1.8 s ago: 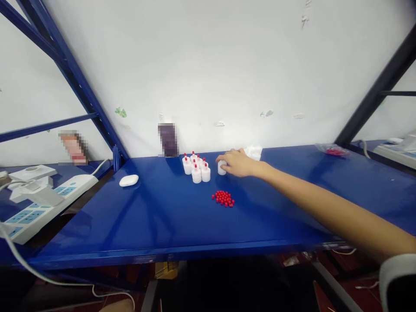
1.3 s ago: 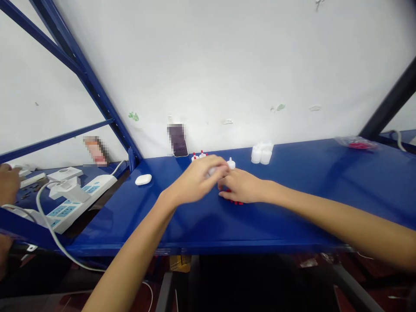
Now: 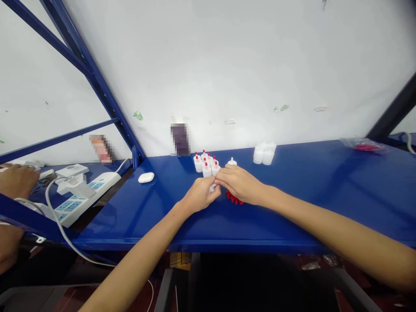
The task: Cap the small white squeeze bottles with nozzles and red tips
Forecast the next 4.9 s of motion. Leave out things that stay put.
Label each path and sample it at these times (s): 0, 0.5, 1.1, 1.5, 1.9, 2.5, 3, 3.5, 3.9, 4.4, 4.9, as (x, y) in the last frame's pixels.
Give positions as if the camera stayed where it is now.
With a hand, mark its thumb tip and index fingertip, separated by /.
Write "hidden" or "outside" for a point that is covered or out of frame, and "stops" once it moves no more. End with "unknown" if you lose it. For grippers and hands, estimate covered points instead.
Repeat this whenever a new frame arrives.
white nozzle cap: (213, 186) (215, 173) (217, 183) stops
short stack of white nozzle caps: (232, 163) (232, 166) (231, 168) (234, 163) (214, 174) (213, 174) (209, 170) (205, 177) (205, 181) (206, 181) (207, 183)
left hand: (218, 186)/(217, 191) (213, 179)/(207, 172) (196, 170)/(194, 173) (205, 176)/(202, 172) (219, 185)/(211, 166) (220, 180)/(208, 163) (215, 173)/(212, 160) (209, 180)/(209, 172) (208, 183)/(210, 178) (214, 185)/(214, 180) (214, 187)/(214, 182)
right hand: (217, 181)/(220, 187) (218, 168)/(221, 175) (233, 168)/(228, 159) (230, 167)/(225, 159) (211, 181)/(205, 165) (211, 177)/(208, 168) (215, 176)/(207, 150) (231, 187)/(230, 188) (227, 184)/(228, 186) (226, 175)/(225, 178) (218, 177)/(216, 179)

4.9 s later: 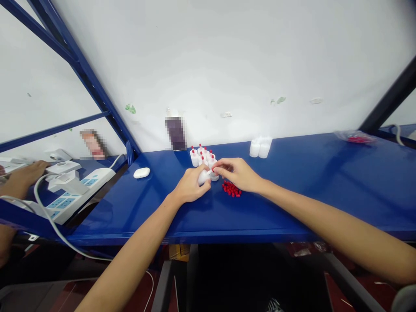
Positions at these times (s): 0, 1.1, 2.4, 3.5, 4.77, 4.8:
short stack of white nozzle caps: (204, 177) (188, 166) (198, 172) (197, 174) (200, 176) (201, 175)
white nozzle cap: hidden (214, 164) (214, 173) hidden hidden hidden
left hand: (210, 181)/(211, 176) (191, 159)/(196, 164) (205, 173)/(204, 169) (202, 173)/(203, 173) (206, 174)/(206, 178) (206, 174)/(207, 178)
right hand: (215, 170)/(213, 173) (214, 157)/(223, 163) (226, 178)/(233, 178) (207, 167)/(209, 175) (257, 146)/(255, 142) (257, 148)/(254, 144)

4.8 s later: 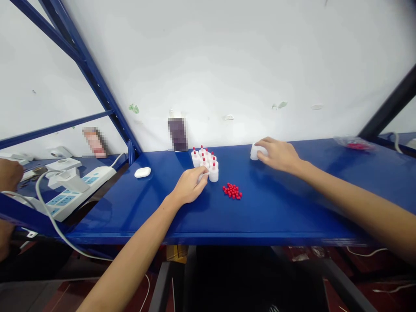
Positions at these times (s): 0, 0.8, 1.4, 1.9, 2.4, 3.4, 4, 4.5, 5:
short stack of white nozzle caps: (202, 177) (203, 180) (206, 181) (207, 174) (207, 175) (207, 179) (205, 178) (197, 168) (199, 172)
white nozzle cap: hidden hidden hidden (210, 174) (226, 167) (220, 175) stops
white nozzle cap: hidden hidden hidden hidden hidden hidden (207, 172) (215, 163) (220, 170)
left hand: (208, 176)/(208, 180) (209, 179)/(209, 184) (211, 180)/(213, 182) (211, 174)/(215, 171) (211, 181)/(214, 178) (212, 181)/(216, 173) (209, 180)/(210, 166) (206, 172)/(203, 166) (205, 173)/(200, 177)
right hand: (258, 152)/(255, 147) (237, 187)/(232, 189) (215, 176)/(216, 177) (215, 177)/(217, 184) (230, 163)/(238, 171) (227, 180)/(225, 182) (214, 175)/(216, 181) (220, 159)/(228, 166) (223, 163)/(231, 170)

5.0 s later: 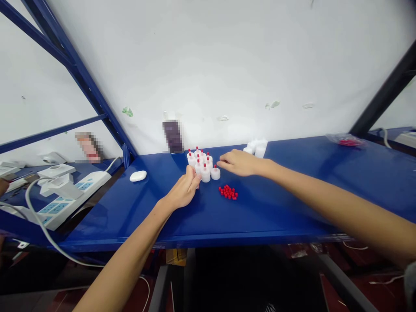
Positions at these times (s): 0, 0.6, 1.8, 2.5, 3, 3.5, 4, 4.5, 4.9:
short stack of white nozzle caps: (248, 151) (239, 160) (204, 169) (205, 181) (204, 182) (203, 183) (199, 183) (199, 183) (204, 184)
white nozzle cap: hidden hidden hidden hidden hidden (206, 180) (215, 161) (214, 167) (214, 167)
left hand: (200, 175)/(195, 179) (204, 179)/(199, 175) (211, 171)/(209, 158) (210, 186)/(210, 179) (210, 186)/(210, 181) (208, 187)/(208, 183) (204, 182)/(204, 184) (205, 182)/(205, 183) (209, 184)/(209, 166)
right hand: (217, 164)/(226, 170) (234, 165)/(232, 157) (207, 172)/(196, 146) (225, 180)/(226, 182) (215, 173)/(222, 180) (209, 178)/(211, 185) (214, 154)/(227, 161) (215, 164)/(228, 171) (217, 186)/(224, 190)

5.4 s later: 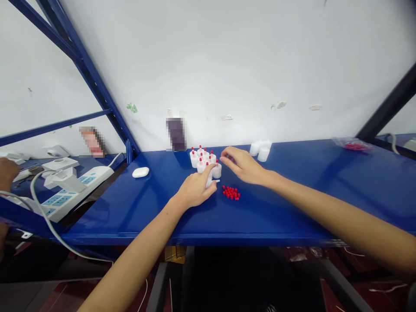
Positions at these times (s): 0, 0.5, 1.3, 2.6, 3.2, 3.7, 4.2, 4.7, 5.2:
white nozzle cap: hidden (209, 176) (217, 173) hidden (225, 168) stops
white nozzle cap: hidden hidden hidden hidden (209, 175) (226, 154) (225, 164) stops
left hand: (215, 182)/(216, 166) (211, 178)/(213, 179) (209, 174)/(212, 180) (211, 184)/(213, 182) (210, 182)/(212, 171) (207, 180)/(211, 175) (203, 183)/(207, 184) (206, 180)/(206, 183) (205, 179)/(206, 180)
right hand: (223, 158)/(223, 162) (216, 174)/(219, 179) (222, 167)/(231, 176) (217, 176)/(222, 183) (214, 178)/(216, 185) (231, 148)/(238, 155) (226, 159)/(235, 166) (224, 184)/(230, 189) (220, 182)/(227, 182)

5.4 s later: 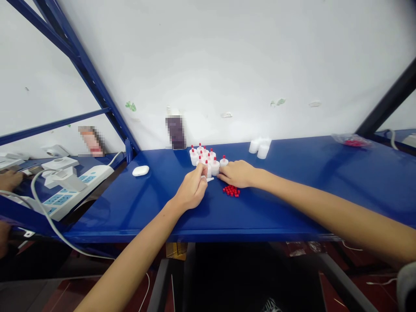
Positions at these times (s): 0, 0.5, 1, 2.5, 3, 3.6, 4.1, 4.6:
stack of white nozzle caps: (263, 151) (263, 151) (263, 151) (263, 151) (266, 155) (211, 169) (202, 175) (196, 172)
white nozzle cap: hidden hidden (205, 176) (224, 158) stops
left hand: (205, 178)/(206, 179) (205, 178)/(206, 179) (201, 174)/(204, 174) (216, 182)/(215, 190) (212, 178)/(218, 178) (195, 173)/(200, 169) (202, 175)/(202, 165) (207, 172)/(206, 164)
right hand: (219, 176)/(224, 177) (221, 175)/(222, 174) (215, 172)/(220, 180) (246, 136)/(250, 139) (259, 161)/(256, 152) (195, 171)/(198, 166) (199, 162)/(193, 162) (221, 168)/(212, 157)

